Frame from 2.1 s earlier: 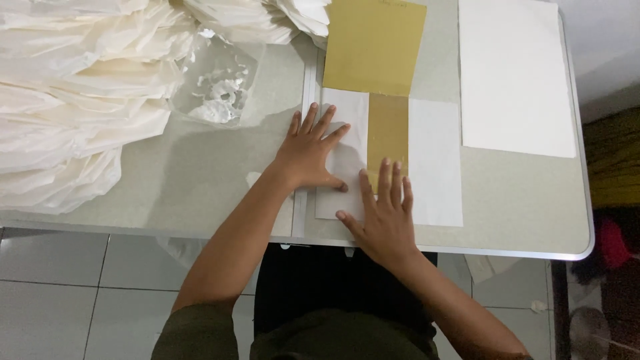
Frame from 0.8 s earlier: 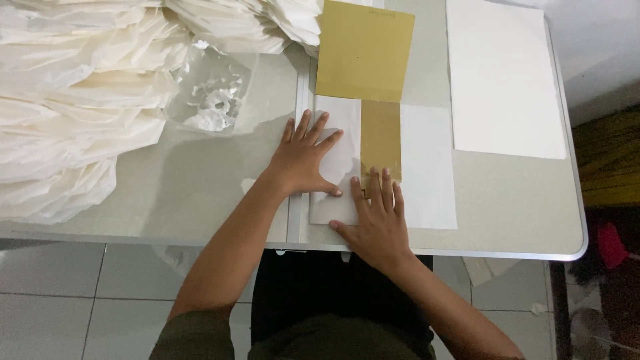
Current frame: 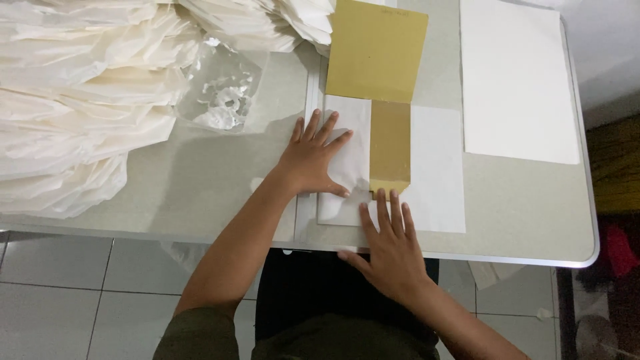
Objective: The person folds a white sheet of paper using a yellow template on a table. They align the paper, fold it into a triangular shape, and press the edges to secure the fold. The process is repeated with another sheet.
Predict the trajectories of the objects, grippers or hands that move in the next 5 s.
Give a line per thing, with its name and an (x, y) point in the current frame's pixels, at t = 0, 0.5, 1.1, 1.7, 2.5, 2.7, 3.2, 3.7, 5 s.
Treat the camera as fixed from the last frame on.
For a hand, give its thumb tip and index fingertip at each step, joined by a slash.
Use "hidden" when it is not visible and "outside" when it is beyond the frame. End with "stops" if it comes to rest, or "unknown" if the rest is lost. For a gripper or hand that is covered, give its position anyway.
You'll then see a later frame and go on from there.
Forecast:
white sheet of paper: (416, 167) (416, 165) (417, 167) (418, 167) (362, 163) stops
left hand: (347, 197)/(350, 133) (347, 196)/(350, 134) (348, 197)/(349, 135) (346, 198)/(350, 134) (348, 199)/(349, 134) (348, 196)/(349, 134) (360, 185)/(349, 135) (361, 197)/(348, 134) (363, 205)/(350, 135)
right hand: (336, 253)/(362, 205) (424, 179)/(468, 139) (442, 168)/(487, 132) (455, 151)/(477, 117) (357, 159)/(371, 113) (355, 160)/(368, 114) (365, 163)/(367, 117) (371, 197)/(368, 160) (357, 152)/(410, 91)

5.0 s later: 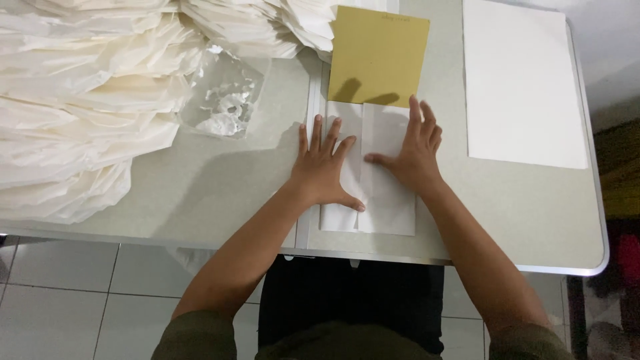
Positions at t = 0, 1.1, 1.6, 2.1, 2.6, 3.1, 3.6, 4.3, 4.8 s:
left hand: (366, 210)/(353, 139) (367, 186)/(352, 140) (372, 182)/(352, 139) (371, 183)/(353, 140) (372, 183)/(360, 141) (375, 189)/(351, 153) (367, 206)/(351, 167) (367, 207)/(355, 168) (336, 104)/(324, 63)
right hand: (360, 157)/(413, 95) (358, 187)/(395, 133) (363, 230)/(395, 164) (359, 197)/(388, 148) (355, 199)/(380, 151) (356, 199)/(386, 149) (355, 198)/(382, 150) (357, 206)/(382, 156) (364, 192)/(394, 144)

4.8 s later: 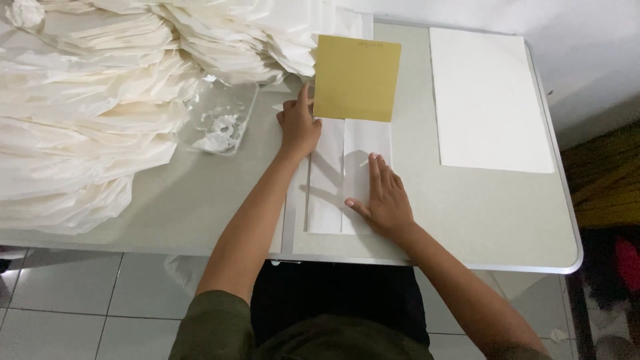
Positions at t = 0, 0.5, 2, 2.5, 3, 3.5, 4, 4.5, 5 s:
white sheet of paper: (350, 176) (349, 175) (352, 210) (349, 210) (351, 208) (340, 200) (341, 201) (347, 205) (350, 193)
yellow hinged card template: (356, 80) (366, 104) (353, 140) (355, 140) (355, 140) (355, 139) (354, 139) (355, 139) (352, 134)
left hand: (318, 122)/(305, 87) (318, 116)/(318, 109) (344, 156)/(355, 138) (343, 155)/(359, 138) (343, 155)/(353, 120) (346, 157)/(350, 134) (343, 156)/(350, 134) (344, 157)/(349, 136) (344, 153)/(348, 151)
right hand: (343, 199)/(369, 156) (355, 191)/(386, 151) (375, 179)/(391, 146) (354, 233)/(361, 194) (381, 208)/(378, 179) (372, 183)/(377, 148) (368, 199)/(365, 147) (378, 203)/(357, 164) (369, 174)/(375, 129)

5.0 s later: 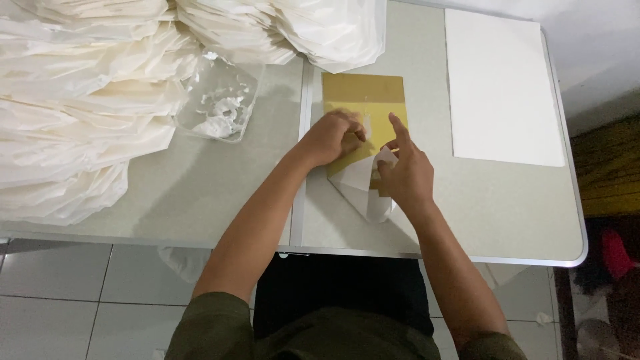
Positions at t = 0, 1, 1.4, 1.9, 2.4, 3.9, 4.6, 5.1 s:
white sheet of paper: (363, 185) (370, 177) (371, 177) (370, 176) (372, 178) (372, 175) (376, 175) (364, 178)
left hand: (357, 143)/(361, 140) (369, 146)/(373, 142) (367, 143)/(370, 142) (370, 146)/(372, 141) (376, 146)/(378, 143) (375, 132)/(372, 138) (374, 131)/(371, 138) (372, 136)/(364, 150)
right hand: (385, 166)/(393, 118) (387, 158)/(409, 113) (384, 141)/(408, 106) (386, 136)/(406, 109) (386, 139)/(409, 112) (385, 182)/(401, 148) (406, 183)/(412, 145) (391, 164)/(390, 116)

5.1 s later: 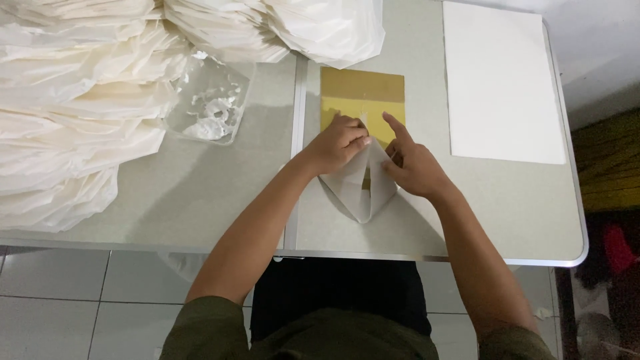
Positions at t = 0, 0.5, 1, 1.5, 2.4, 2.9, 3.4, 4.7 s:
left hand: (367, 138)/(359, 152) (363, 139)/(360, 142) (357, 130)/(347, 125) (363, 137)/(345, 127) (363, 132)/(347, 122) (363, 133)/(346, 118) (360, 130)/(345, 123) (360, 186)/(348, 126)
right hand: (387, 165)/(386, 116) (381, 137)/(377, 108) (375, 135)/(375, 108) (368, 138)/(384, 105) (380, 160)/(389, 128) (361, 209)/(381, 163) (366, 132)/(389, 99) (365, 133)/(384, 102)

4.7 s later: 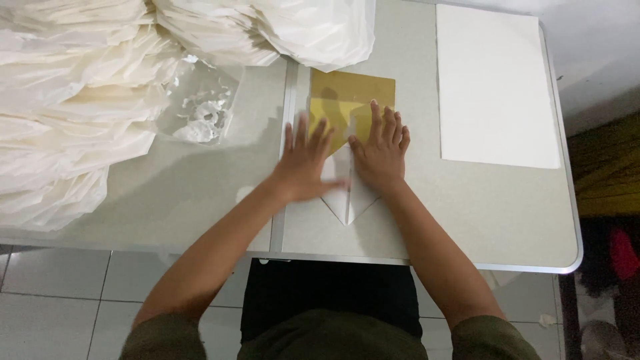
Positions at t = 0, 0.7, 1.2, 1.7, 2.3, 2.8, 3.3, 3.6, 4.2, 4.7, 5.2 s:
white sheet of paper: (349, 182) (343, 186) (362, 168) (354, 194) (346, 182) (346, 181) (348, 181) (344, 182) (347, 180) (348, 187) (348, 188)
left hand: (346, 187)/(334, 128) (343, 144)/(333, 115) (341, 148)/(335, 115) (335, 145)/(332, 112) (343, 142)/(334, 113) (345, 141)/(337, 140) (344, 147)/(340, 144) (343, 146)/(338, 144) (334, 159)/(332, 155) (334, 162)/(336, 160) (337, 173)/(340, 168)
right hand: (354, 135)/(372, 104) (325, 140)/(325, 115) (185, 165)/(190, 134) (257, 136)/(251, 108) (357, 181)/(356, 156) (363, 186)/(359, 162) (361, 180)/(360, 153) (355, 166)/(354, 142) (364, 166)/(377, 123) (365, 171)/(366, 132) (368, 174)/(361, 141)

